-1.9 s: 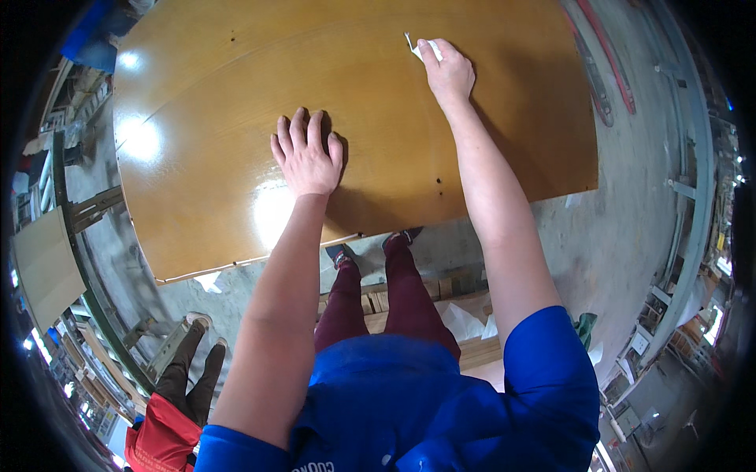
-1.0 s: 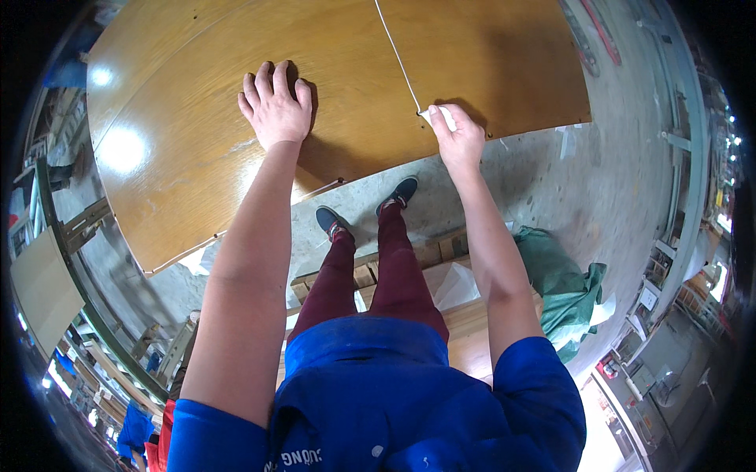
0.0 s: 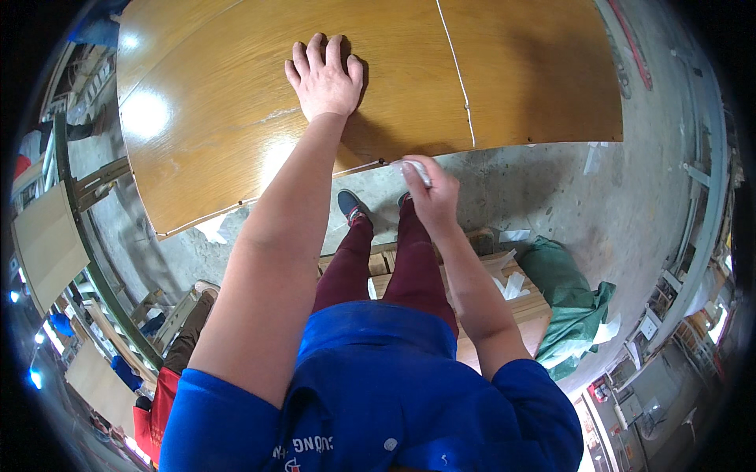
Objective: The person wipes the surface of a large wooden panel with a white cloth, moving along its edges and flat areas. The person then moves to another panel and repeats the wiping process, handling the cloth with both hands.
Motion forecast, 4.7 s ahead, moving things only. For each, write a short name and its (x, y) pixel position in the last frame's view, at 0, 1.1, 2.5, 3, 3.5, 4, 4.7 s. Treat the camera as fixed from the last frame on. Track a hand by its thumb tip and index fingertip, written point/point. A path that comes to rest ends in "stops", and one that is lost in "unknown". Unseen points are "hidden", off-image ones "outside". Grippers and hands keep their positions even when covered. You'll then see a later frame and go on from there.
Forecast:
small white cloth-like glue bag: (415, 171) (501, 155) (600, 151) (610, 146) (624, 137) (605, 19) (597, 11)
right hand: (406, 166)/(409, 160) (501, 147)/(502, 146) (604, 144)/(602, 146) (615, 141)/(613, 144) (630, 132)/(626, 131) (610, 13)/(606, 16) (597, 2)/(598, 8)

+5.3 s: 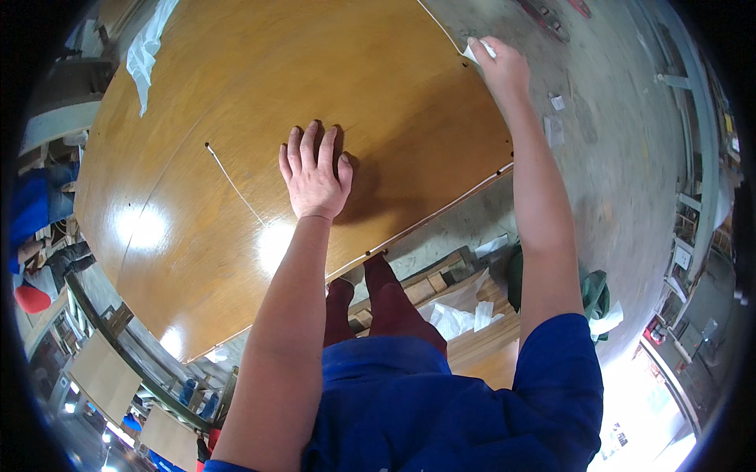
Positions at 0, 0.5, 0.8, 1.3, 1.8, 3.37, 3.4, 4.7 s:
small white cloth-like glue bag: (477, 51) (486, 66) (505, 100) (524, 152) (551, 181) (243, 413) (239, 413) (254, 449)
right hand: (470, 40)/(477, 41) (478, 57)/(485, 57) (500, 91)/(505, 92) (524, 142)/(527, 145) (553, 184)/(546, 159) (237, 413)/(237, 413) (235, 413)/(235, 413) (251, 447)/(254, 446)

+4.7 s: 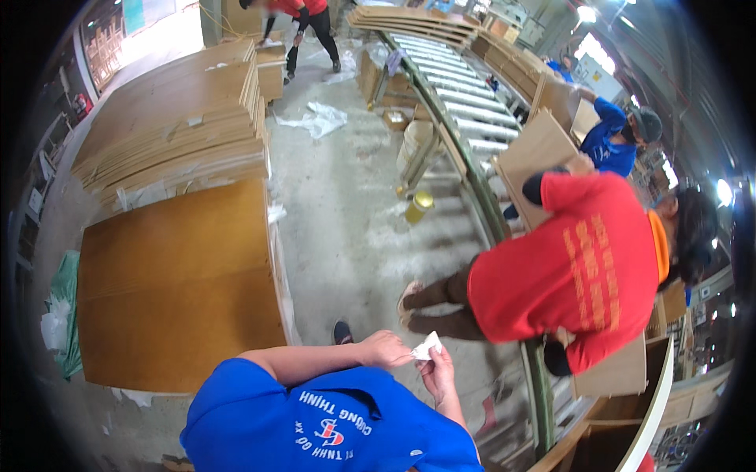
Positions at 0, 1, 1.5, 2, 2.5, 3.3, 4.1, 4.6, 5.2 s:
small white cloth-like glue bag: (428, 346) (370, 106) (352, 59) (367, 50) (376, 43) (368, 78) (370, 78) (381, 79) (377, 69)
white foam wrapping sheet: (319, 119) (319, 119) (319, 119) (319, 119) (319, 119) (319, 119) (347, 61) hidden hidden
left hand: (412, 361)/(400, 357) (366, 113)/(360, 118) (349, 62)/(353, 68) (363, 52)/(365, 56) (357, 61)/(355, 65) (333, 94)/(337, 87) (359, 57)/(357, 53) (383, 88)/(386, 87) (361, 54)/(361, 61)
right hand: (433, 348)/(429, 340) (376, 105)/(369, 104) (355, 59)/(349, 57) (370, 50)/(364, 49) (378, 42)/(372, 42) (369, 79)/(366, 79) (373, 79)/(369, 79) (387, 80)/(380, 82) (379, 71)/(376, 71)

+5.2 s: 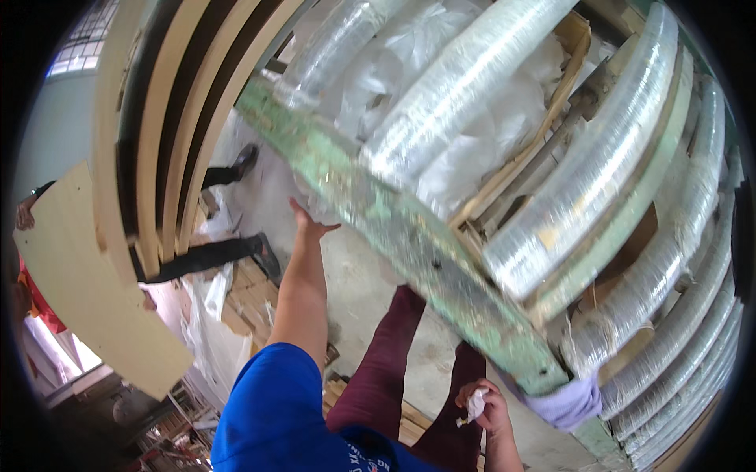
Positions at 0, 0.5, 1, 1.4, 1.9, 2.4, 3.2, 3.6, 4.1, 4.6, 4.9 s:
small white cloth-like glue bag: (475, 404) (418, 374) (422, 359) (413, 401) (344, 425) (248, 442) (652, 429) (648, 457) hidden hidden hidden
stack of long wooden panels with rails: (177, 124) (177, 124) (177, 124) (177, 124) outside outside (556, 52) (727, 227) (686, 286) (698, 283) hidden
left hand: (300, 188)/(320, 176) (278, 159)/(279, 154) (367, 149)/(372, 140) (221, 221)/(242, 205) (170, 196)/(193, 184) (195, 238)/(222, 223) (436, 427)/(461, 422) (307, 363)/(337, 332) (326, 352)/(383, 335) (309, 358)/(353, 340) (330, 392)/(361, 371)
right hand: (484, 395)/(473, 391) (447, 350)/(428, 347) (441, 354)/(427, 348) (452, 370)/(425, 389) (355, 392)/(329, 333) (249, 371)/(257, 304) (693, 403)/(691, 390) (679, 419)/(666, 409) unknown

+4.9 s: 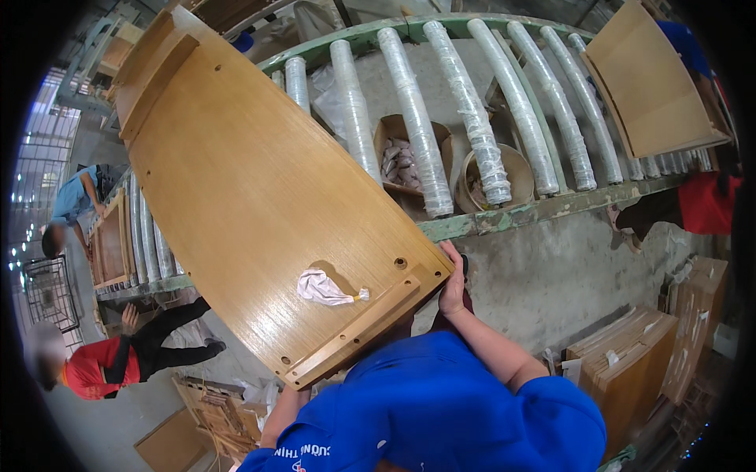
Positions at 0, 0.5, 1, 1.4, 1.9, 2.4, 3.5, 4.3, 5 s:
stack of long wooden panels with rails: (260, 189) (337, 132) (327, 97) (321, 79) (328, 75) (307, 85) (342, 152) (411, 121) (403, 128)
left hand: (281, 336)/(296, 327) (405, 277)/(413, 275) (314, 224)/(325, 228) (224, 144)/(213, 139) (248, 120)/(246, 109) (241, 150)/(238, 137) (284, 242)/(279, 242) (436, 258)/(426, 222) (481, 232)/(474, 216)
right hand: (453, 269)/(443, 245) (523, 157)/(514, 144) unknown

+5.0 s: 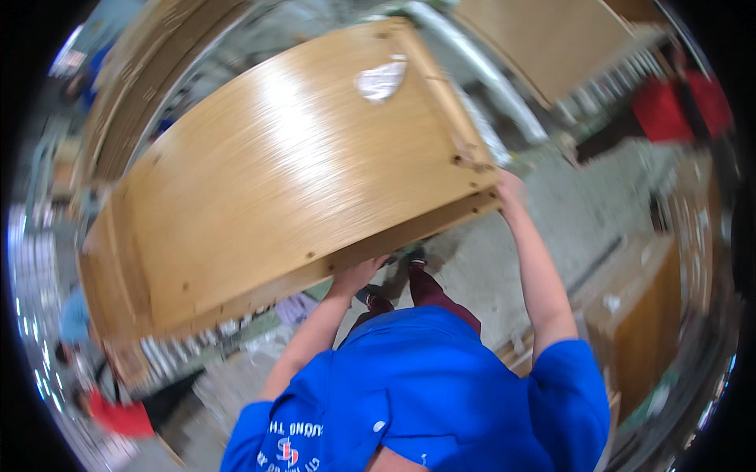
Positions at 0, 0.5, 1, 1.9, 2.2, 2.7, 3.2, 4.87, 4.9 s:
small white cloth-like glue bag: (380, 80) (380, 80) (380, 80) (349, 28) (469, 56) (435, 21) outside (427, 15) (416, 9)
stack of long wooden panels with rails: (278, 189) (238, 210) (269, 161) (238, 168) (245, 152) stops
left hand: (390, 256)/(382, 241) (350, 279)/(340, 265) (340, 252)/(328, 232) (337, 237)/(316, 215) (341, 264)/(340, 256) (328, 117)/(319, 98) stops
right hand: (493, 174)/(492, 173) (523, 182)/(507, 170) (489, 138)/(489, 130) (374, 29)/(376, 28) (470, 51)/(461, 44) (434, 20)/(423, 30) outside/(364, 7) (419, 27)/(408, 33) (406, 20)/(398, 25)

